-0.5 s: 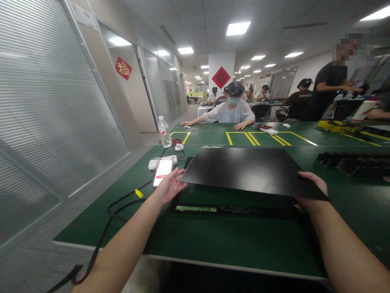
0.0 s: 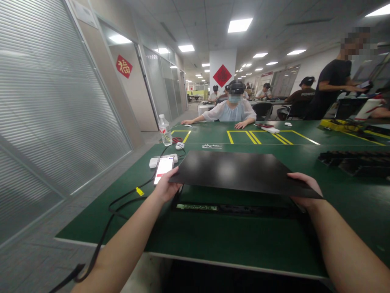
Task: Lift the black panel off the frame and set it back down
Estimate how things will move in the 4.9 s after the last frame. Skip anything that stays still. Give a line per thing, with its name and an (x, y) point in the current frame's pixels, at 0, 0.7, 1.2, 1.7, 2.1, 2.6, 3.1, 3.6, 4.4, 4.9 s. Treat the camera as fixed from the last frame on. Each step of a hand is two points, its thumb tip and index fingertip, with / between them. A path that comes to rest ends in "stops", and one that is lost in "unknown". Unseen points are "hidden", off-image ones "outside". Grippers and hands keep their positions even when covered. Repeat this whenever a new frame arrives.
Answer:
flat black panel: (236, 173) (228, 170) (228, 173) (230, 175) (231, 175) stops
left hand: (179, 169)/(181, 166) (180, 169)/(183, 163) (182, 171)/(185, 164) (184, 173)/(186, 165) (186, 174)/(187, 166) (188, 175)/(190, 168) (189, 176)/(191, 169) stops

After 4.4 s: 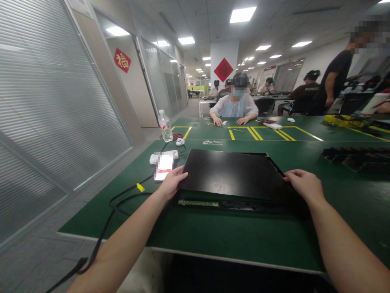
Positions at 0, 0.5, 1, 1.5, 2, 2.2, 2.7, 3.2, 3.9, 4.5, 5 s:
left hand: (190, 175)/(191, 166) (190, 175)/(190, 165) (190, 176)/(189, 167) (191, 176)/(189, 167) (191, 177)/(189, 167) (191, 177)/(189, 167) (191, 177)/(189, 167) (191, 177)/(190, 166) (191, 175)/(190, 166) (189, 180)/(189, 173) (189, 183)/(189, 175)

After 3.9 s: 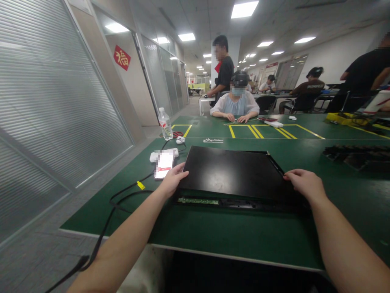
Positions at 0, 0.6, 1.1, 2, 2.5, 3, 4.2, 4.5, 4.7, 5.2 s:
left hand: (191, 173)/(191, 164) (189, 178)/(189, 171) (189, 181)/(189, 173) (189, 181)/(188, 174) (192, 183)/(190, 171) (191, 198)/(194, 188) (190, 195)/(194, 186) (191, 182)/(189, 171) (188, 181)/(189, 173) (180, 180)/(188, 168)

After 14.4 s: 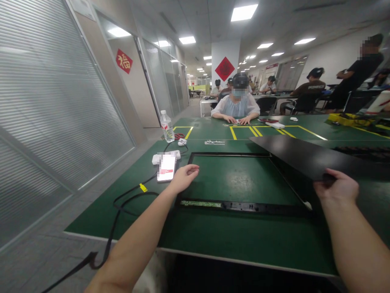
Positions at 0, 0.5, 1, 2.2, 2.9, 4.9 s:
flat black panel: (310, 157) (254, 159) (239, 164) (235, 171) (235, 172) (237, 175)
left hand: (200, 173)/(199, 169) (178, 154)/(187, 157) (182, 165)/(183, 157) (191, 178)/(192, 163) (193, 181)/(190, 165) (196, 181)/(193, 168)
right hand: (326, 172)/(337, 171) (309, 168)/(307, 159) (288, 174)/(283, 165) (293, 170)/(290, 165) (290, 169)/(288, 168) (283, 178)/(285, 177)

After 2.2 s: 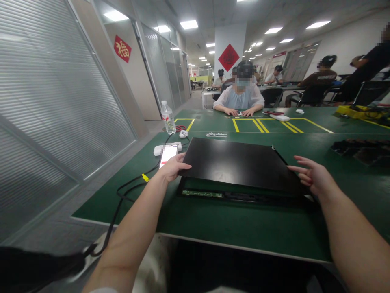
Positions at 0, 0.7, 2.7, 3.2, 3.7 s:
right hand: (296, 162)/(292, 158) (293, 161)/(290, 160) (285, 170)/(287, 169) (286, 170)/(286, 171) (290, 169)/(287, 171)

